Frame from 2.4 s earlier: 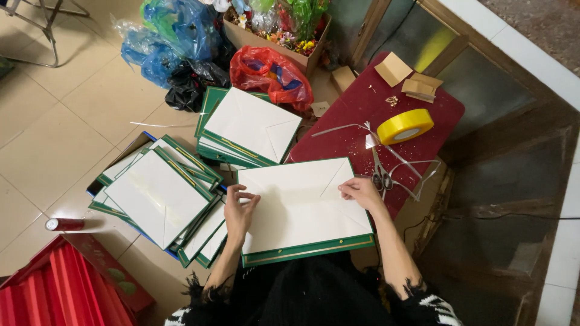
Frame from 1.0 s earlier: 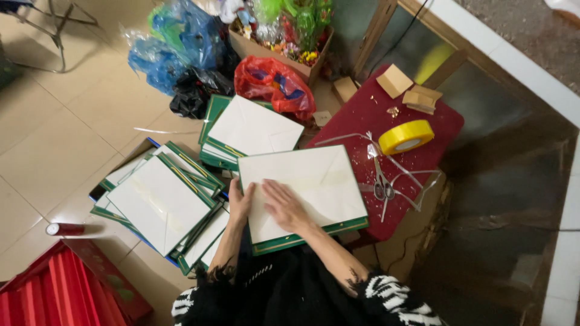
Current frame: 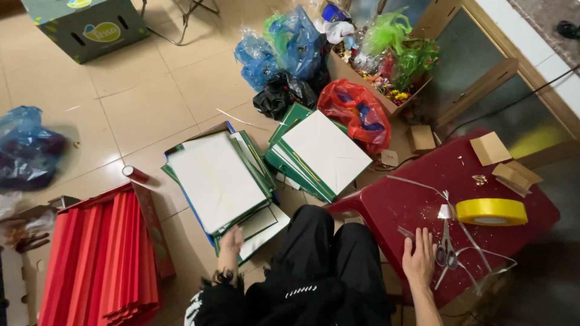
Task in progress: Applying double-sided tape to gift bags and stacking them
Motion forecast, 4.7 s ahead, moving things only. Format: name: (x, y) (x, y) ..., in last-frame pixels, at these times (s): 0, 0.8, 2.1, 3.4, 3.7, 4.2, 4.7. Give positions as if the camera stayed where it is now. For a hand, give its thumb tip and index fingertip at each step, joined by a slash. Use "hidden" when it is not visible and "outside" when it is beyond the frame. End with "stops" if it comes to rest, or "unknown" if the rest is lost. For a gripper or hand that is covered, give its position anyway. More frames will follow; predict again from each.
white and green gift bag: (324, 152) (324, 152) (346, 167) (346, 258) stops
yellow tape roll: (490, 212) (490, 212) (490, 212) (490, 212) (471, 220) (503, 226) (490, 216)
metal scissors: (446, 248) (446, 248) (446, 248) (429, 273) (470, 265) (474, 248) (473, 264)
clear tape strip: hidden hidden hidden hidden hidden (449, 226) (440, 208)
left hand: (236, 224)/(238, 226) (331, 193)/(329, 182) (327, 189)/(328, 184) (427, 222)/(433, 216) (433, 221)/(433, 214) (428, 226)/(429, 209) (403, 197)/(406, 177)
right hand: (409, 239)/(419, 227) (364, 188)/(369, 177) (370, 183)/(357, 172) (429, 294)/(429, 284) (460, 274)/(471, 269) (468, 252)/(475, 246) (470, 258)/(464, 259)

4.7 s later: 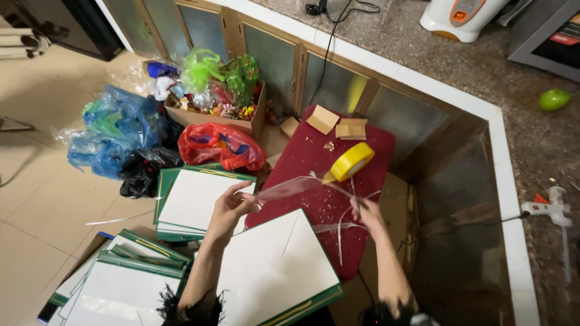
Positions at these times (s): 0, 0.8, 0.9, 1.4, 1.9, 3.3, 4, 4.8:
white and green gift bag: (272, 270) (272, 270) (272, 270) (272, 270) (272, 270) (269, 259) (267, 248) (113, 285)
metal scissors: (356, 201) (330, 209) (330, 204) stops
clear tape strip: (288, 188) (282, 186) (267, 187) (270, 204) (262, 223) (281, 249) (277, 235) (111, 298)
left hand: (255, 200)/(251, 182) (248, 206)/(250, 193) (235, 207)/(233, 186) (253, 220)/(256, 216) (211, 245)/(197, 232) (220, 256)/(207, 258) (222, 252)/(211, 252) (182, 287)/(176, 290)
right hand: (351, 199)/(352, 201) (321, 214)/(328, 211) (331, 221)/(335, 209) (244, 242)/(248, 218) (284, 237)/(282, 231) (229, 283)/(228, 261) (228, 274)/(218, 257) (257, 205)/(256, 191)

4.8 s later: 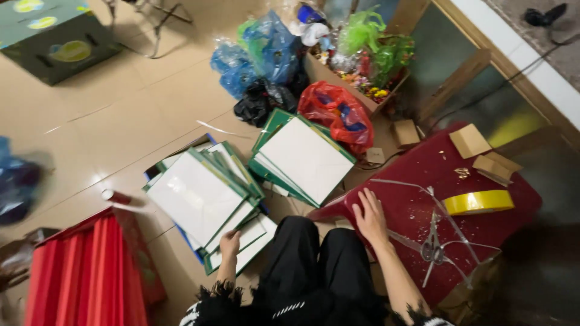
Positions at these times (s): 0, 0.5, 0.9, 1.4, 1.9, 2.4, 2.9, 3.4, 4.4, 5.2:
white and green gift bag: (306, 158) (306, 158) (303, 156) (303, 141) (319, 228) (333, 273) (338, 261) stops
yellow tape roll: (478, 202) (478, 202) (478, 202) (478, 202) (478, 202) (478, 202) (478, 202) (468, 209) (507, 214) (464, 216)
metal scissors: (432, 244) (432, 244) (432, 244) (432, 244) (432, 244) (419, 247) (415, 251) (438, 287) (476, 235) (423, 258)
clear tape strip: hidden hidden hidden hidden hidden hidden hidden hidden (427, 215) (406, 223)
left hand: (242, 229)/(236, 228) (315, 200)/(311, 176) (318, 195)/(319, 175) (299, 170)/(298, 172) (364, 304)/(366, 303) (370, 274)/(372, 256) (438, 218)/(427, 209) (433, 221)/(424, 217) (390, 223)/(382, 226) (385, 223)/(378, 222)
right hand: (353, 205)/(358, 191) (351, 198)/(355, 187) (353, 198)/(355, 189) (355, 198)/(356, 193) (366, 240)/(365, 229) (415, 260)/(429, 252) (411, 262)/(417, 253) (438, 306)/(436, 277) (471, 242)/(475, 230) (426, 251)/(406, 259)

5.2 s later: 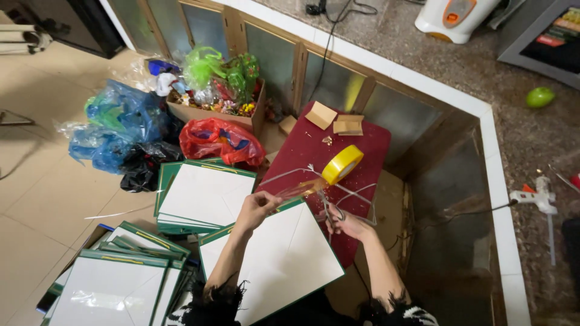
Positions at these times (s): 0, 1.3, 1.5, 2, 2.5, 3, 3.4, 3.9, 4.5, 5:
white and green gift bag: (274, 261) (274, 261) (274, 261) (274, 261) (271, 254) (276, 250) (266, 228) (265, 223) (125, 249) (104, 290)
metal scissors: (328, 210) (337, 198) stops
clear tape strip: (297, 191) (272, 227) (274, 223) (271, 245) (271, 256) (266, 253) (261, 235) (271, 223) (133, 248) (102, 292)
left hand: (283, 200)/(279, 202) (197, 214)/(237, 223) (219, 228)/(240, 222) (240, 255)/(237, 257) (240, 267)/(233, 274) (235, 252)/(220, 250) (234, 239)/(218, 238) (233, 234)/(218, 236) (134, 293)/(135, 291) (190, 251)/(188, 252)
right hand: (328, 204)/(322, 219) (290, 236)/(292, 229) (300, 227)/(298, 224) (300, 239)/(297, 233) (296, 247)/(296, 239) (281, 244)/(277, 242) (274, 244)/(270, 227) (236, 258)/(228, 237) (298, 212)/(301, 195) (265, 199)/(266, 183)

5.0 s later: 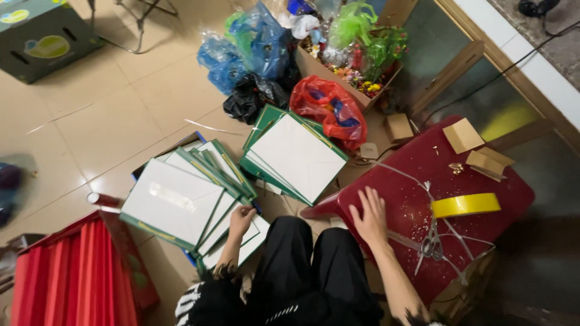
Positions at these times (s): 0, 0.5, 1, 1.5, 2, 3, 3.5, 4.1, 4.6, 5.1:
white and green gift bag: (296, 157) (296, 157) (295, 156) (316, 196) (329, 269) (329, 256) stops
yellow tape roll: (465, 205) (465, 205) (465, 205) (465, 205) (465, 205) (453, 211) (464, 210) (464, 213) (460, 213) (487, 209)
metal scissors: (431, 241) (431, 241) (431, 241) (431, 241) (431, 241) (421, 254) (426, 249) (426, 255) (421, 256) (432, 263)
left hand: (254, 211)/(252, 210) (316, 201)/(311, 177) (315, 199)/(308, 188) (315, 227)/(319, 212) (356, 282)/(357, 261) (418, 223)/(420, 212) (427, 221)/(425, 212) (424, 222)/(425, 214) (420, 220)/(419, 214) (440, 219)/(442, 218)
right hand: (351, 205)/(359, 188) (348, 190)/(353, 176) (351, 192)/(354, 180) (346, 205)/(351, 190) (391, 266)/(398, 252) (422, 269)/(424, 255) (430, 269)/(432, 250) (424, 261)/(423, 250) (426, 276)/(424, 259) (419, 280)/(433, 262)

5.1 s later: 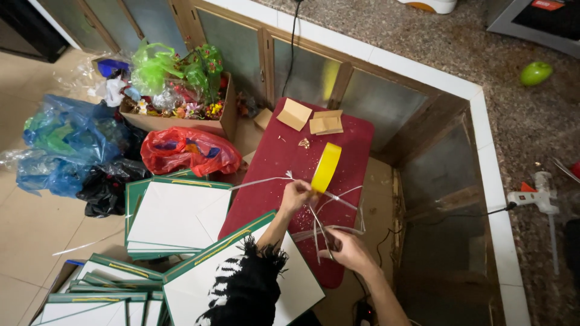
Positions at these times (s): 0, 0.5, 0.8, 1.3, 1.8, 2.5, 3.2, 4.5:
yellow tape roll: (326, 168) (325, 162) (324, 172) (344, 165) (317, 181) stops
metal scissors: (324, 232) (347, 197) (330, 184) (344, 183) (336, 199) (298, 224) (301, 229) (288, 247)
clear tape strip: hidden hidden hidden (276, 203) (256, 218) (256, 214) (257, 220) (214, 263)
left hand: (312, 192)/(311, 191) (310, 188)/(313, 186) (309, 205)/(310, 200) (231, 227)/(237, 223) (227, 220)/(231, 226) (226, 231)/(231, 220) (224, 235)/(229, 225) (192, 265)/(188, 254)
right hand: (318, 256)/(327, 229) (346, 209)/(350, 194) (327, 191)/(330, 182) (336, 186)/(344, 180) (327, 199)/(335, 196) (301, 222)/(292, 229) (292, 225)/(295, 232) (240, 267)/(235, 258)

